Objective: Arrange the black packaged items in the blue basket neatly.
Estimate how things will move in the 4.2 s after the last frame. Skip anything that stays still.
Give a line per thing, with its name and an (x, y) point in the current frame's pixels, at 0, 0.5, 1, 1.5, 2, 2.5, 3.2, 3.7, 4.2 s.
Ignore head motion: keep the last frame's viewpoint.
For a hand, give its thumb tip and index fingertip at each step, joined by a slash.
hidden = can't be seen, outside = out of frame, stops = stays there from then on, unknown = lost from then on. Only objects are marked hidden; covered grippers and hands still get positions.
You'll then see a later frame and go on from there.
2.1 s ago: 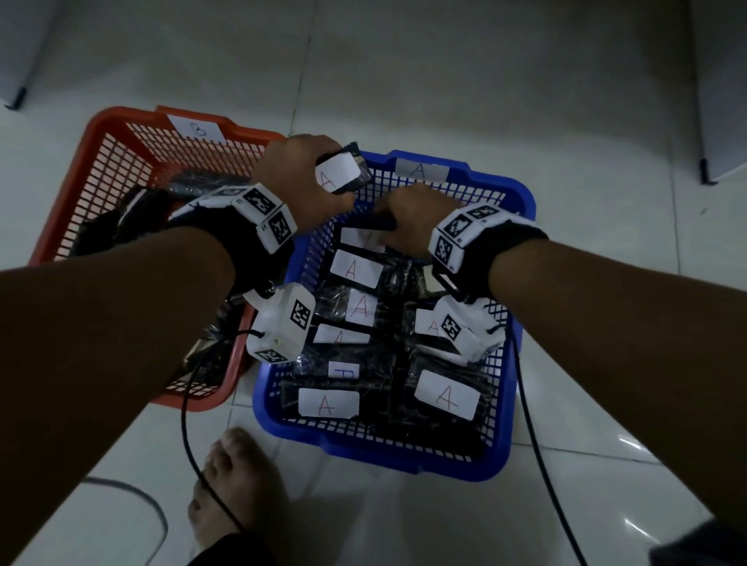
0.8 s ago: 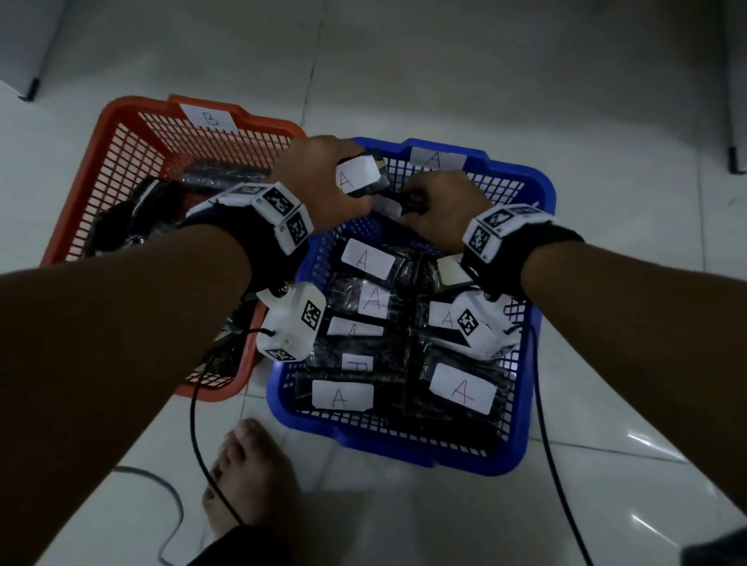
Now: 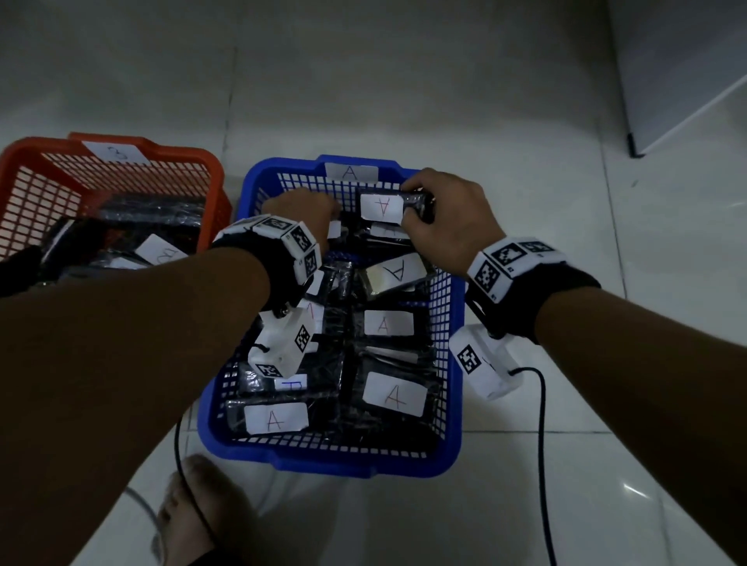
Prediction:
black package labeled A: (335, 230) (311, 226) (311, 226) (311, 226) (311, 226) (311, 226) (311, 226) (323, 229) (313, 228)
black package labeled A: (384, 208) (344, 215) (319, 243) (305, 251) (321, 248) (312, 254) (311, 250) (310, 262) (310, 262)
black package labeled A: (389, 233) hidden hidden hidden hidden hidden (368, 235) (381, 230) (386, 234)
black package with yellowish A label: (394, 273) (394, 273) (394, 273) (394, 273) (394, 273) (394, 273) (394, 273) (394, 273) (387, 256)
left hand: (326, 237)/(334, 219) (286, 202)/(276, 161) (251, 234)/(243, 211) (252, 238)/(244, 206) (324, 295)/(324, 270) (303, 288)/(307, 268) (303, 232)/(320, 219) (327, 234)/(333, 212) (358, 289)/(350, 270)
right hand: (408, 211)/(403, 192) (370, 209)/(368, 192) (346, 235)/(340, 216) (337, 234)/(325, 221) (355, 235)/(342, 223) (334, 253)/(325, 229) (388, 232)/(370, 231) (396, 239)/(384, 221) (392, 282)/(384, 240)

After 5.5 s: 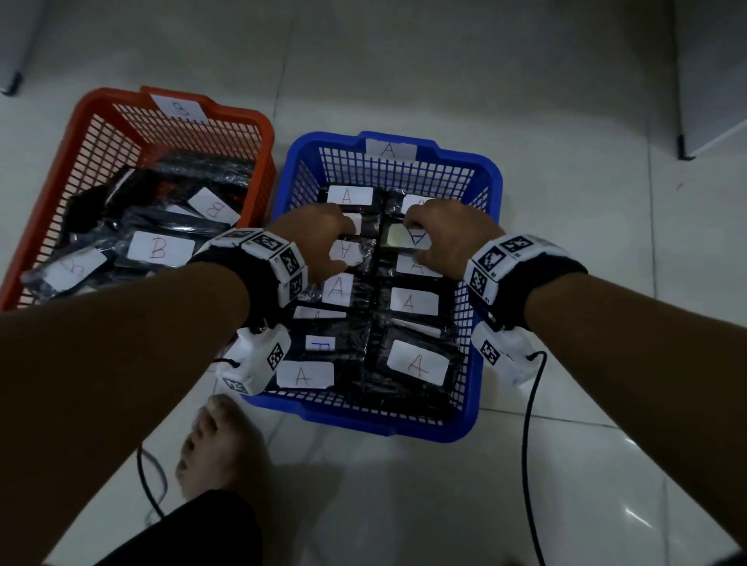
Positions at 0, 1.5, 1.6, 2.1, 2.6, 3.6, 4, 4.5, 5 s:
black package labeled A: (337, 288) (337, 288) (337, 288) (344, 259) (356, 258) hidden hidden hidden hidden
black package with blue A label: (320, 343) (340, 318) (340, 316) (333, 286) stops
black package labeled A: (418, 363) (418, 363) (418, 363) (418, 363) (409, 354) (406, 348) stops
left hand: (347, 261)/(351, 228) (363, 341)/(350, 317) (356, 333)/(349, 312) (348, 263)/(345, 256) (361, 284)/(356, 277) (354, 203)/(361, 175) (350, 215)/(364, 169) (350, 216)/(363, 179) (353, 210)/(362, 182)
right hand: (413, 252)/(410, 223) (402, 300)/(405, 284) (410, 268)/(412, 254) (416, 268)/(408, 257) (404, 366)/(406, 333) (426, 191)/(423, 179) (419, 207)/(419, 180) (441, 222)/(427, 183) (445, 223)/(430, 191)

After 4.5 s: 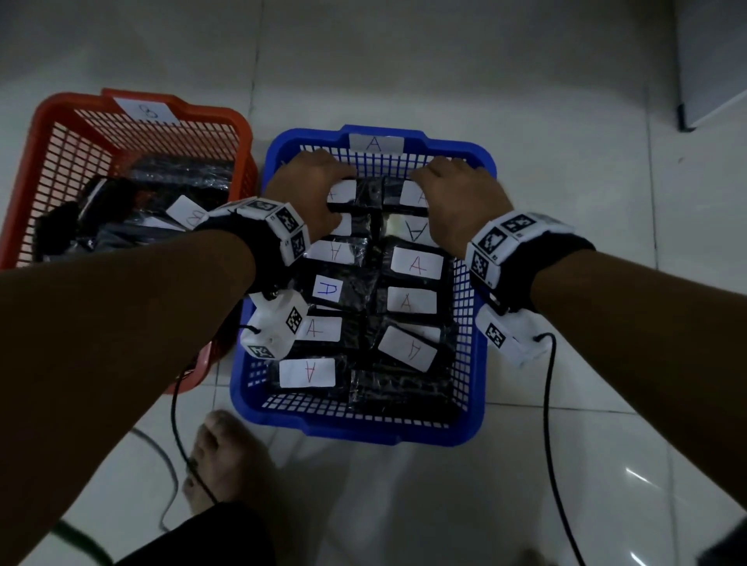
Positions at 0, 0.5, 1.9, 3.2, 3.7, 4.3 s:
black package labeled A: (344, 224) (344, 224) (344, 224) (344, 224) (342, 221) (329, 222)
black package labeled A: (406, 348) (406, 348) (394, 336) (410, 336) stops
left hand: (339, 216)/(350, 175) (342, 209)/(349, 179) (334, 358)/(327, 324) (310, 225)/(309, 199) (350, 231)/(361, 194) (344, 313)/(333, 305)
right hand: (436, 216)/(418, 176) (439, 217)/(422, 184) (395, 362)/(406, 324) (346, 313)/(346, 261) (380, 265)/(390, 237) (380, 327)/(390, 319)

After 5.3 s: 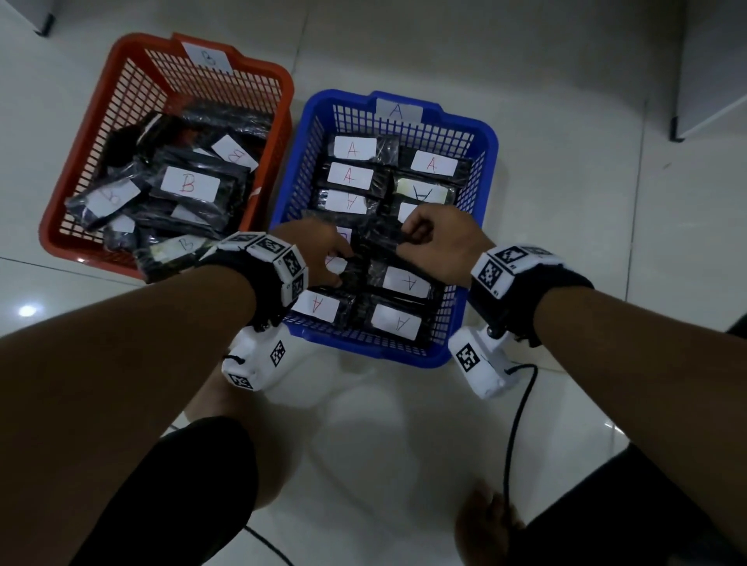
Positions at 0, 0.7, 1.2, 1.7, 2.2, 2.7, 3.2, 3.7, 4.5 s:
black package labeled A: (411, 214) (426, 210) (416, 186) (355, 191) (338, 199) stops
black package labeled A: hidden hidden hidden (316, 305) (316, 305) (313, 298) (381, 194) (429, 170) (417, 182)
left hand: (340, 274)/(337, 267) (390, 303)/(381, 286) (348, 251)/(358, 214) (311, 225)/(306, 183) (285, 231)/(280, 222) (287, 230)/(279, 231) (328, 256)/(325, 235) (335, 251)/(335, 226) (296, 198)/(285, 188)
right hand: (393, 245)/(401, 238) (404, 211)/(433, 191) (404, 178)/(419, 175) (367, 185)/(353, 164) (339, 218)/(335, 198) (321, 298)/(326, 285) (397, 185)/(393, 174) (452, 167)/(442, 150) (437, 201)/(432, 171)

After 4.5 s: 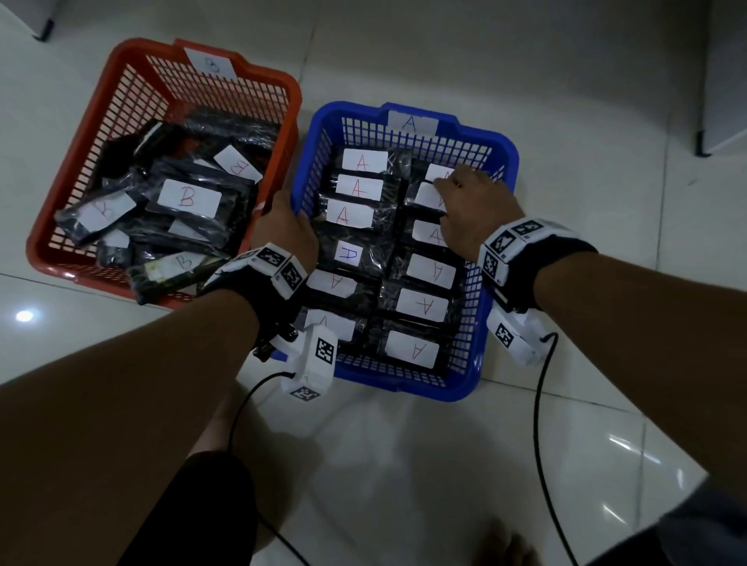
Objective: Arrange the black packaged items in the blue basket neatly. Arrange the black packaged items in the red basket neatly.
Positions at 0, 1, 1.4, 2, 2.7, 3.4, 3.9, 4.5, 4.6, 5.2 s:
black package labeled A: (431, 197) (445, 203) stops
red plastic basket: (170, 175) (170, 175) (171, 183) (124, 175) (137, 174) (188, 205) (203, 210) stops
black package labeled B: hidden hidden hidden hidden (204, 176) (219, 112) (284, 97) (304, 92) (302, 95) (292, 100)
black package with blue B label: (231, 127) (231, 127) (231, 127) (231, 127) (231, 127) (236, 131) (239, 134) (251, 131) stops
left hand: (302, 213)/(290, 202) (254, 172)/(258, 153) (115, 162)/(125, 145) (107, 62)/(124, 40) (166, 124)/(180, 117) (118, 101)/(123, 111) (215, 143)/(224, 127) (225, 121)/(243, 120) (228, 131)/(243, 130) (231, 118)/(222, 112)
right hand: (452, 218)/(446, 186) (323, 176)/(333, 153) (232, 168)/(246, 158) (187, 136)/(195, 141) (129, 181)/(174, 167) (171, 119)/(194, 93) (235, 102)/(259, 68) (257, 91)/(278, 68) (255, 93)/(274, 71) (247, 103)/(265, 79)

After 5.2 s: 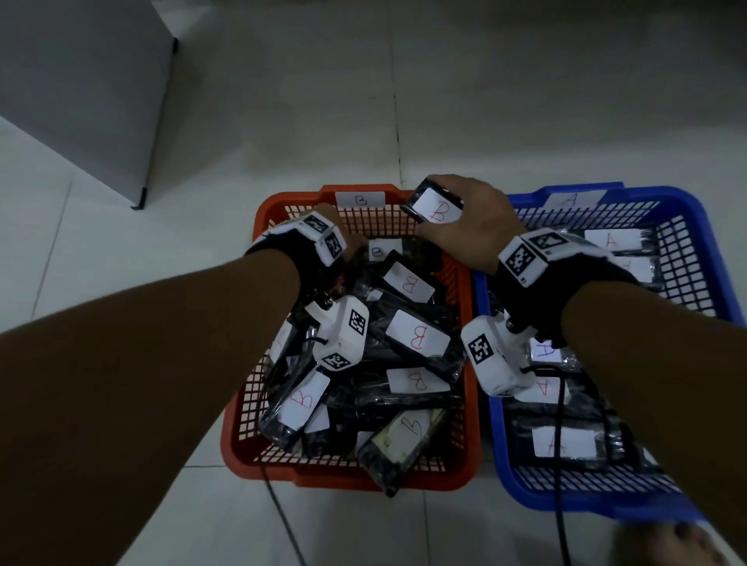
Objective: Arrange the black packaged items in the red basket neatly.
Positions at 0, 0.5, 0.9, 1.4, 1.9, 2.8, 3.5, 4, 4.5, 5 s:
black package labeled B: (434, 207) (365, 229) (393, 238) stops
black package with blue B label: (391, 249) (362, 250) (362, 250) (362, 250) (362, 250) (362, 250) (362, 250) hidden hidden hidden
black package labeled B: (409, 282) (409, 282) (409, 282) (406, 284) (410, 291) (396, 242) hidden hidden hidden hidden
black package labeled B: (417, 334) (417, 334) (417, 334) (417, 334) (417, 334) (417, 334) (416, 335) (415, 267) hidden hidden
black package labeled B: hidden hidden hidden hidden hidden hidden hidden (384, 300) (360, 278) (375, 264)
black package with blue B label: hidden hidden hidden hidden hidden hidden hidden (380, 425) (380, 425) (362, 388)
left hand: (362, 237)/(342, 232) (284, 242)/(263, 239) (276, 248)/(268, 248) (304, 248)/(290, 237) (320, 274)/(303, 266) (320, 259)/(307, 250) (320, 265)/(305, 264) (385, 310)/(369, 294) (344, 285)/(332, 270) (352, 270)/(354, 268)
right hand: (415, 225)/(420, 196) (365, 247)/(351, 205) (398, 247)/(378, 215) (391, 279)/(406, 264) (398, 289)/(400, 269) (402, 250)/(390, 225) (378, 302)/(396, 286) (403, 261)/(405, 248) (422, 238)/(408, 231) (392, 299)/(390, 286)

